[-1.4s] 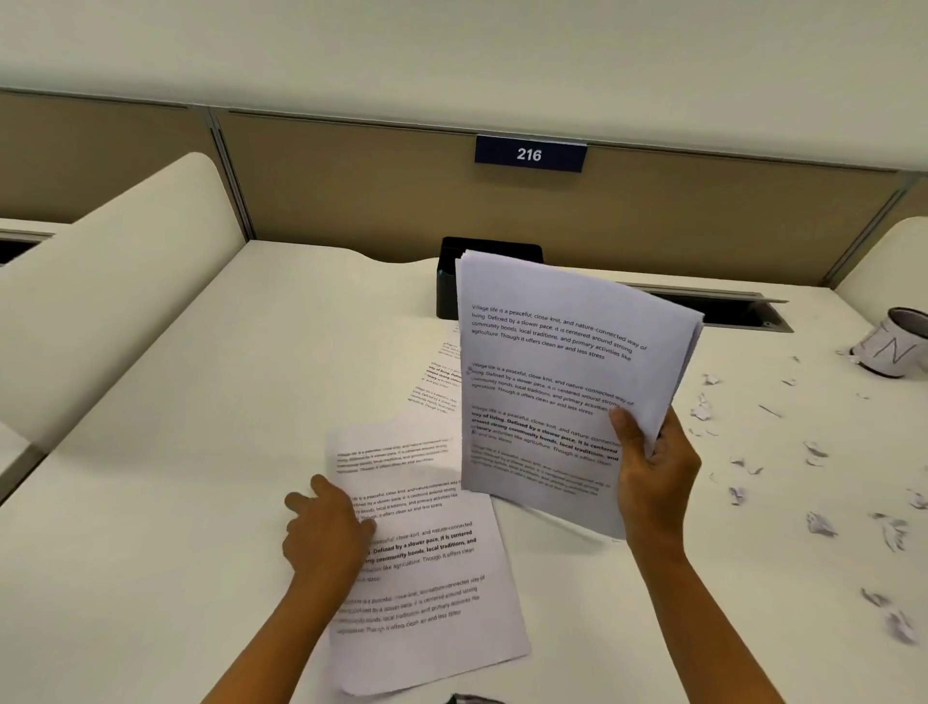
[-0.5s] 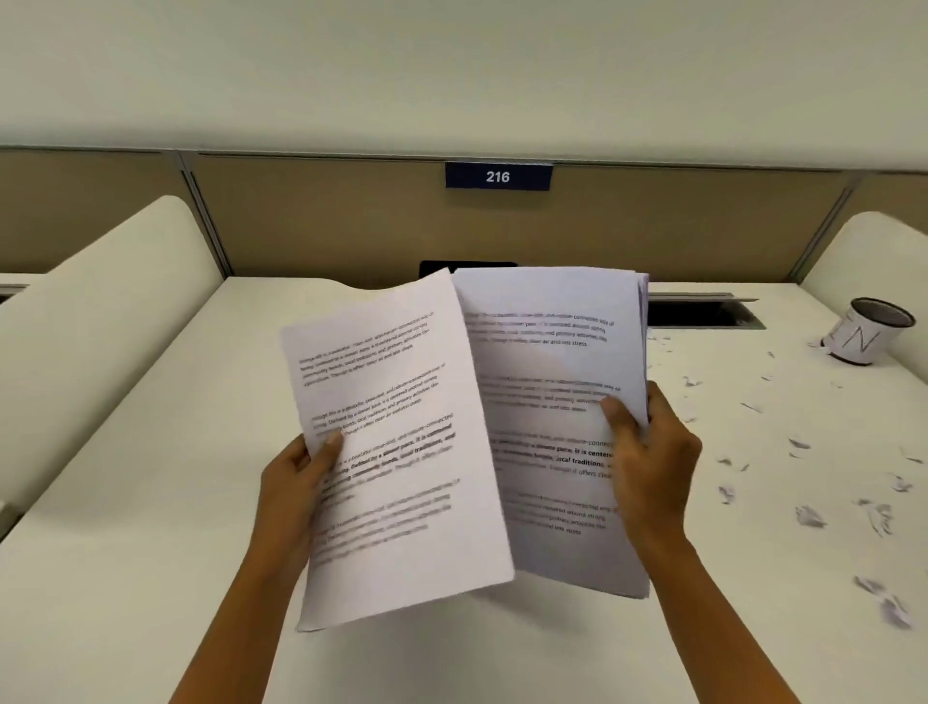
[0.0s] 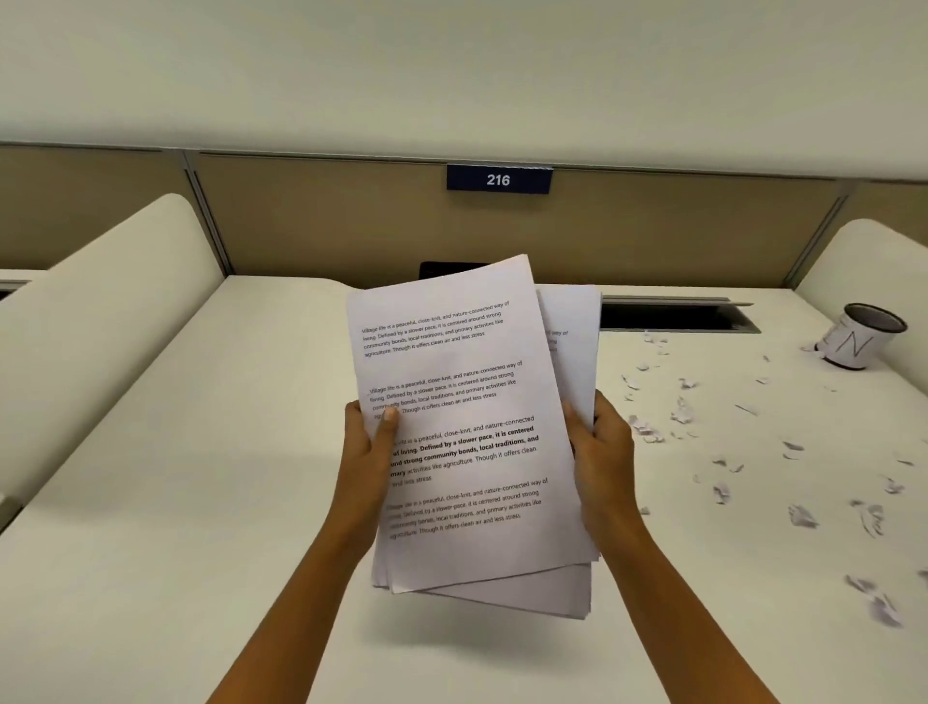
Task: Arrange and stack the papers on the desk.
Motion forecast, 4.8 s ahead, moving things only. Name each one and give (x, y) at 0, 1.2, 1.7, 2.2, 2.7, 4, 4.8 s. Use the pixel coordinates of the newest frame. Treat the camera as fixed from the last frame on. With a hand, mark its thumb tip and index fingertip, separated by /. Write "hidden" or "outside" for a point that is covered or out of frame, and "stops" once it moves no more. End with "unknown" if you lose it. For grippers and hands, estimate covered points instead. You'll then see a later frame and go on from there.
stack of printed papers: (500, 450) (465, 420) (450, 424) (368, 430) (322, 445) (340, 470) (378, 476)
printed paper sheet: (426, 402) (426, 402) (426, 402) (426, 402) (479, 430) (517, 412) (401, 447)
left hand: (393, 408)/(390, 394) (384, 408)/(381, 378) (397, 465)/(396, 464) (311, 464)/(319, 469) (282, 480)/(286, 480) (293, 499)/(297, 499) (332, 499)/(344, 501)
right hand: (564, 397)/(559, 394) (524, 427)/(528, 403) (498, 469)/(504, 447) (468, 448)/(482, 419) (530, 496)/(523, 480) (583, 441)/(592, 432) (468, 471)/(479, 443)

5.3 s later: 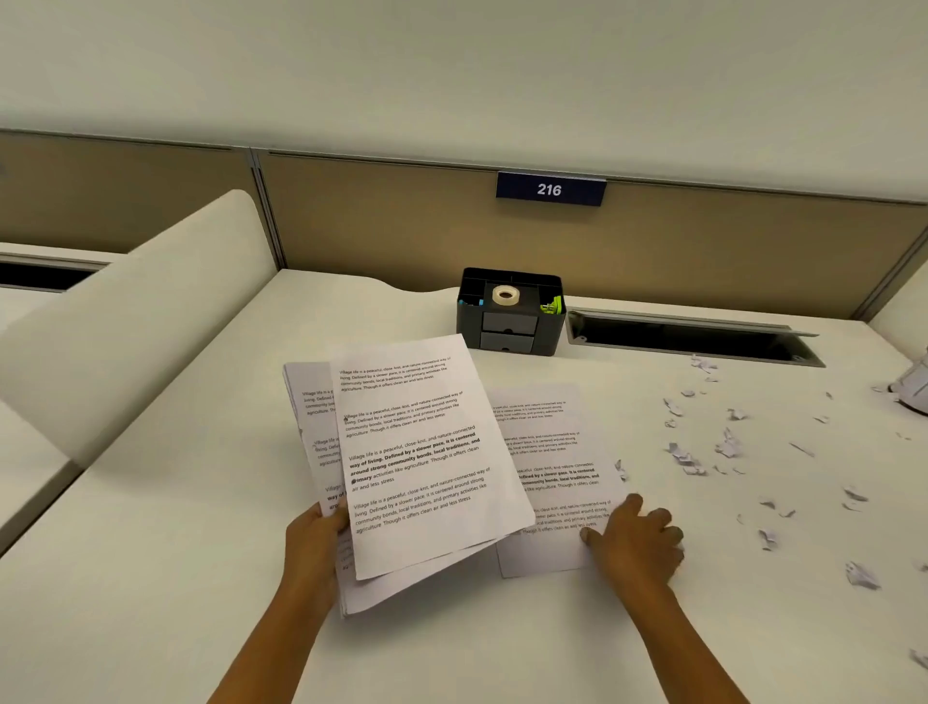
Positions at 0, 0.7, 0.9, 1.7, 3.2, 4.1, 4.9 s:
stack of printed papers: (394, 483) (373, 488) (377, 486) (420, 480) (475, 431) stops
printed paper sheet: (428, 453) (406, 459) (410, 460) hidden hidden hidden hidden
printed paper sheet: (551, 476) (561, 469) (595, 384) (439, 471) hidden hidden hidden
left hand: (351, 502)/(360, 504) (332, 507)/(340, 508) (334, 508)/(343, 509) (368, 501)/(380, 504) (400, 380)/(360, 332) (393, 352)/(389, 314) (413, 398)/(416, 385)
right hand: (583, 526)/(634, 507) (647, 471)/(654, 468) (680, 425)/(686, 423) (527, 482)/(542, 479) (529, 433)/(587, 390) (587, 386)/(600, 343) (558, 420)/(544, 411)

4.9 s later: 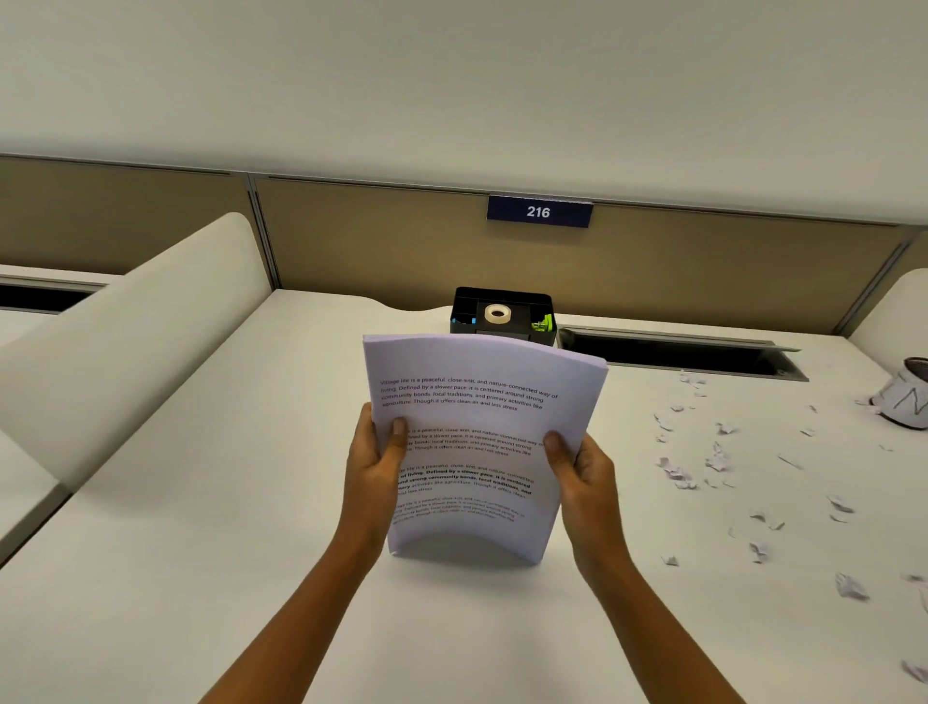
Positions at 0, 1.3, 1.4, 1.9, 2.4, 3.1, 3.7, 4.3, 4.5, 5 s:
stack of printed papers: (476, 447) (482, 421) (482, 411) (467, 430) (473, 437) (477, 468) (488, 468) (466, 427) (476, 407) (480, 442)
left hand: (408, 415)/(411, 403) (397, 374)/(325, 317) (401, 355)/(358, 286) (348, 368)/(359, 371) (346, 400)/(352, 408) (354, 449)/(361, 441) (439, 418)/(412, 356) (403, 381)/(403, 398) (406, 388)/(410, 401) (413, 415)/(412, 404)
right hand: (550, 436)/(537, 427) (562, 419)/(550, 411) (558, 413)/(545, 401) (599, 408)/(615, 376) (588, 446)/(579, 444) (585, 479)/(586, 457) (584, 423)/(578, 428) (563, 393)/(599, 342) (556, 416)/(554, 407) (549, 446)/(547, 428)

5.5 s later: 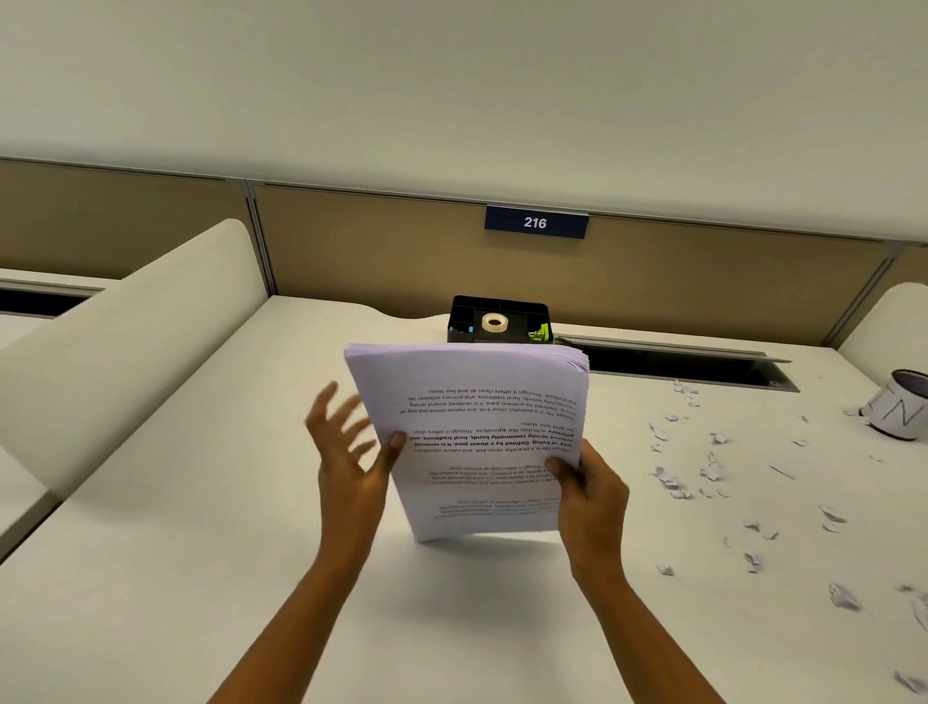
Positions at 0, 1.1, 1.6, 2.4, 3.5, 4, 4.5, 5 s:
stack of printed papers: (476, 440) (477, 444) (467, 477) (470, 482) (457, 466) (361, 402) (345, 345) (388, 342)
left hand: (402, 429)/(343, 385) (366, 413)/(369, 425) (360, 457)/(363, 446) (367, 491)/(359, 472) (356, 478)/(358, 480) (303, 473)/(300, 469) (354, 400)/(344, 389) (373, 373)/(383, 389)
right hand: (556, 453)/(548, 449) (601, 438)/(589, 428) (568, 486)/(570, 467) (571, 504)/(576, 480) (571, 462)/(563, 448) (530, 421)/(520, 410) (482, 432)/(503, 409) (481, 431)/(500, 409)

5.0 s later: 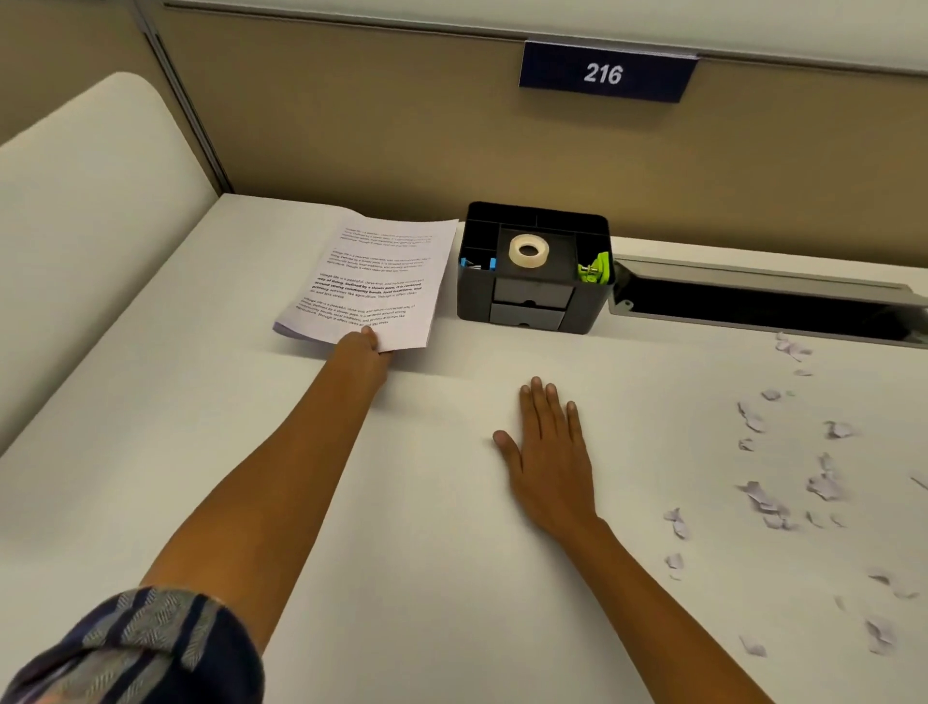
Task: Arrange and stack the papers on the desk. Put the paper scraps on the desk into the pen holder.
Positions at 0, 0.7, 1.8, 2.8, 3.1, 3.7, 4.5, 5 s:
small paper scrap: (753, 646) (753, 646) (753, 646) (753, 646) (753, 646) (753, 646) (737, 654) (734, 682)
left hand: (350, 335)/(368, 351) (384, 359)/(387, 359) (388, 551)/(398, 556) outside/(610, 664) outside/(709, 681) outside/(693, 634) outside/(771, 651) outside
right hand: (502, 431)/(531, 386) (503, 431)/(530, 387) (640, 596)/(638, 554) outside outside outside outside outside

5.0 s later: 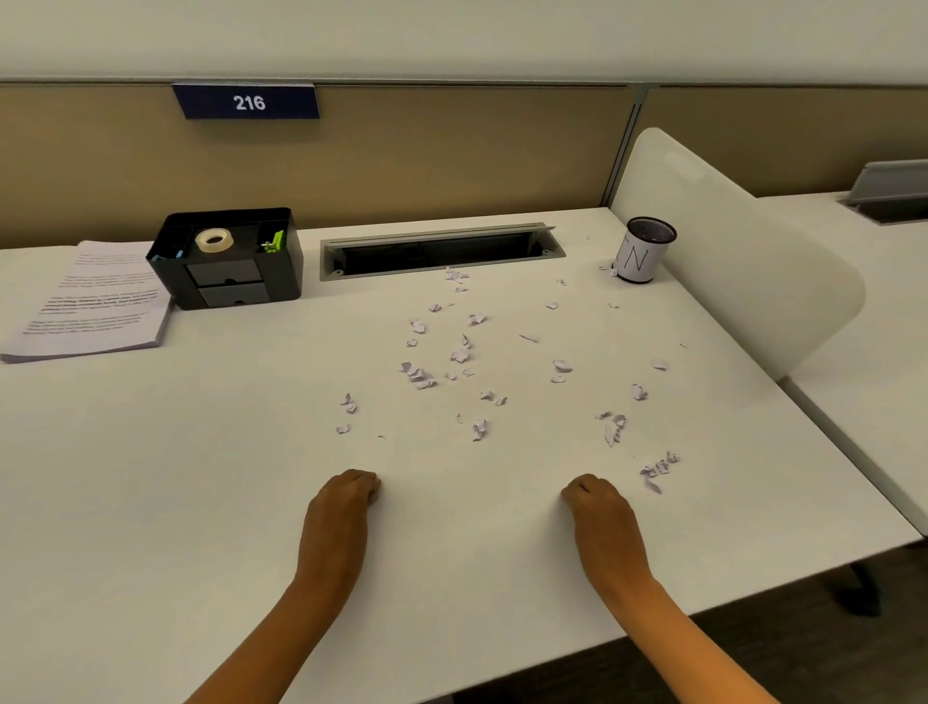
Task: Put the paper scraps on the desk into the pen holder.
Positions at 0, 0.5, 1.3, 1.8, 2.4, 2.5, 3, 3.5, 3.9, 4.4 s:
small paper scrap: (373, 486) (425, 443) (655, 211) hidden hidden hidden hidden hidden hidden hidden
crumpled paper scrap: (576, 491) (640, 453) (714, 338) (706, 311) (657, 220) (649, 225) hidden hidden hidden hidden
bunch of paper scraps: (658, 469) (658, 469) (658, 469) (658, 469) (658, 469) (658, 469) (658, 469) (658, 469) (615, 451) (565, 431)
left hand: (371, 490)/(384, 493) (435, 445)/(438, 430) (661, 210)/(663, 207) (661, 203)/(658, 203) (629, 320)/(612, 298) (629, 320)/(612, 299) (614, 319)/(608, 316) (537, 381)/(524, 365) (449, 434)/(375, 406) (491, 441)/(431, 399)
right hand: (588, 537)/(571, 519) (623, 445)/(623, 437) (702, 331)/(700, 324) (693, 301)/(692, 293) (671, 212)/(660, 207) (668, 216)/(654, 206) (689, 215)/(682, 211) (687, 376)/(682, 362) (621, 441)/(641, 406) (583, 461)/(561, 412)

